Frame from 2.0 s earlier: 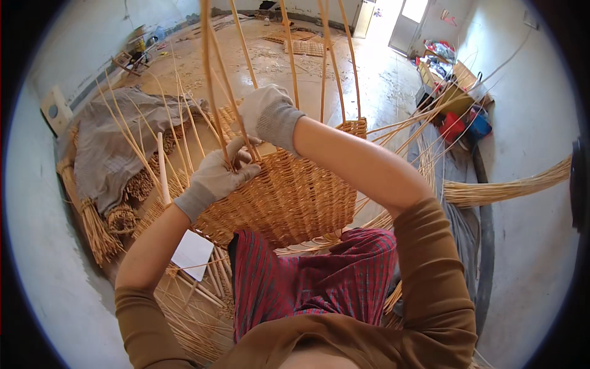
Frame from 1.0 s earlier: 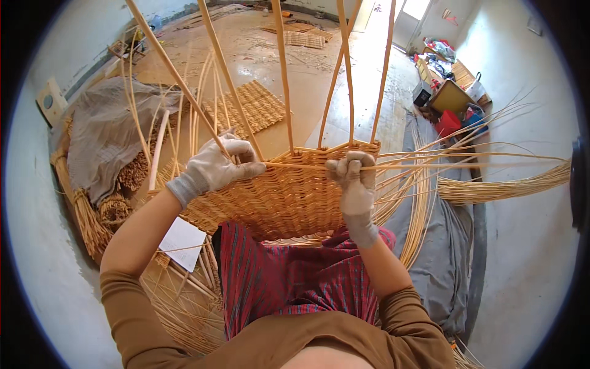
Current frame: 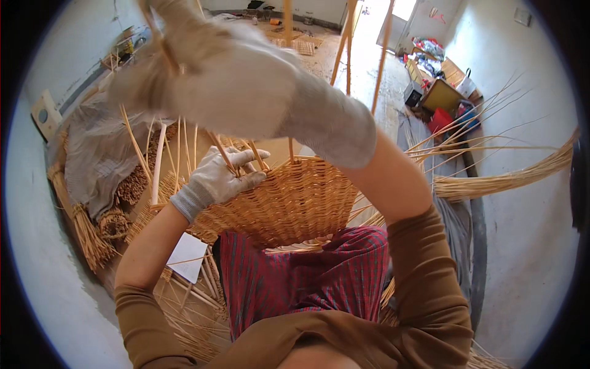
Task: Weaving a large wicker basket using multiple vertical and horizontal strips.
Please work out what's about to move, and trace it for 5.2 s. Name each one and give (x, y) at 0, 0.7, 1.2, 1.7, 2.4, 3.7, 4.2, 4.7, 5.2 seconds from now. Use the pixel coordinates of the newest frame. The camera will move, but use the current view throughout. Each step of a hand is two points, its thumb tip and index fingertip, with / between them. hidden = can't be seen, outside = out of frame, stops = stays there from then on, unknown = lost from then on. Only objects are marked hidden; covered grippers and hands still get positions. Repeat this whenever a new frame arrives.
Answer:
large woven wicker basket: (277, 201) (287, 202) (276, 205) (282, 201) (298, 200) (298, 196) (315, 197) (300, 198) (306, 198)
left hand: (260, 179)/(260, 158) (286, 177)/(269, 169) (290, 168)/(274, 150) (286, 170)/(282, 150) (312, 168)/(284, 156) (307, 171)/(307, 143) (339, 162)/(319, 149) (328, 148)/(322, 130) (331, 160)/(333, 136)
right hand: (258, 28)/outside (368, 155)/(363, 149) (314, 116)/(303, 117) (253, 39)/(240, 24) (389, 153)/(383, 147) (383, 84)/(378, 67) (400, 153)/(393, 148) (352, 97)/(348, 91) (358, 120)/(367, 102)

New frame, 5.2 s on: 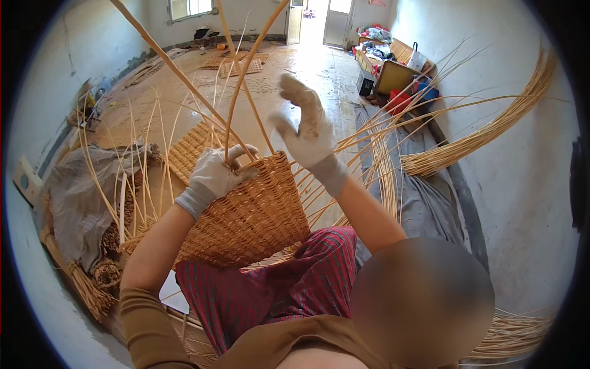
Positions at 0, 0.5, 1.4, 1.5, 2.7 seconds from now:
large woven wicker basket: (240, 214) (238, 223) (246, 223) (251, 220) (251, 217)
left hand: (253, 173)/(251, 150) (251, 184)/(247, 159) (270, 189)/(258, 171) (277, 185)/(261, 176) (273, 180)/(271, 159)
right hand: (248, 131)/(253, 112) (265, 178)/(275, 152) (348, 160)/(339, 155) (348, 161)/(339, 156) (289, 94)/(308, 81)

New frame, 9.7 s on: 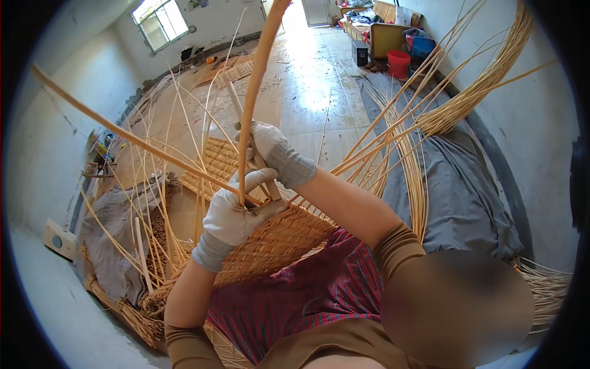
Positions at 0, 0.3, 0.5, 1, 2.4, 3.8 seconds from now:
large woven wicker basket: (267, 242) (267, 238) (270, 239) (272, 241) (278, 233) (265, 237)
left hand: (283, 210)/(273, 176) (284, 208)/(277, 175) (285, 208)/(278, 175) (283, 214)/(269, 168) (271, 189)/(269, 163) (263, 198)/(268, 169)
right hand: (246, 114)/(240, 128) (248, 112)/(232, 127) (232, 113)/(228, 132) (231, 111)/(227, 122) (352, 119)/(335, 123) (324, 203)/(308, 198)

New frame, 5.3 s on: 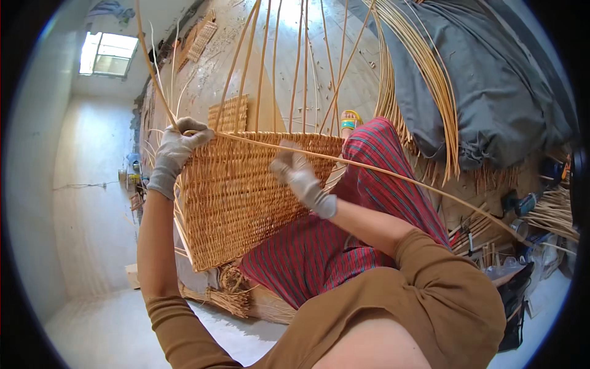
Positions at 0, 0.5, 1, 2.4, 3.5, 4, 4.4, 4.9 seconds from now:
large woven wicker basket: (244, 192) (237, 198) (236, 189) (235, 195) (243, 240) (108, 270) (76, 222) (252, 159)
pale pointed wooden stick: hidden (165, 135) hidden hidden (139, 225) hidden hidden hidden
left hand: (209, 135)/(204, 132) (208, 144)/(203, 141) (211, 142)/(202, 144) (210, 144)/(205, 132) (200, 242)/(194, 239) (92, 336)/(95, 321) (74, 283)/(64, 272) (200, 189)/(202, 185)
right hand: (272, 161)/(272, 153) (223, 84)/(226, 80) (206, 139)/(201, 131) (272, 136)/(275, 138) (296, 174)/(287, 149) (139, 103)/(134, 69) unknown

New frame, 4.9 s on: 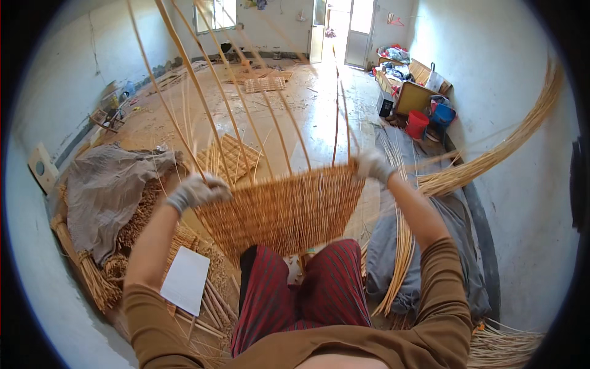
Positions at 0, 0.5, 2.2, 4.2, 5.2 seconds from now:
large woven wicker basket: (281, 212) (274, 211) (275, 210) (306, 215) (276, 222)
pale pointed wooden stick: hidden (190, 169) hidden (219, 171) hidden
left hand: (225, 191)/(225, 189) (219, 200)/(224, 182) (225, 204)/(224, 199) (236, 217)/(232, 208) (242, 228)/(233, 219)
right hand: (352, 178)/(352, 158) (335, 174)/(338, 160) (309, 179)/(316, 180) (465, 137)/(470, 127) (291, 205)/(290, 203)

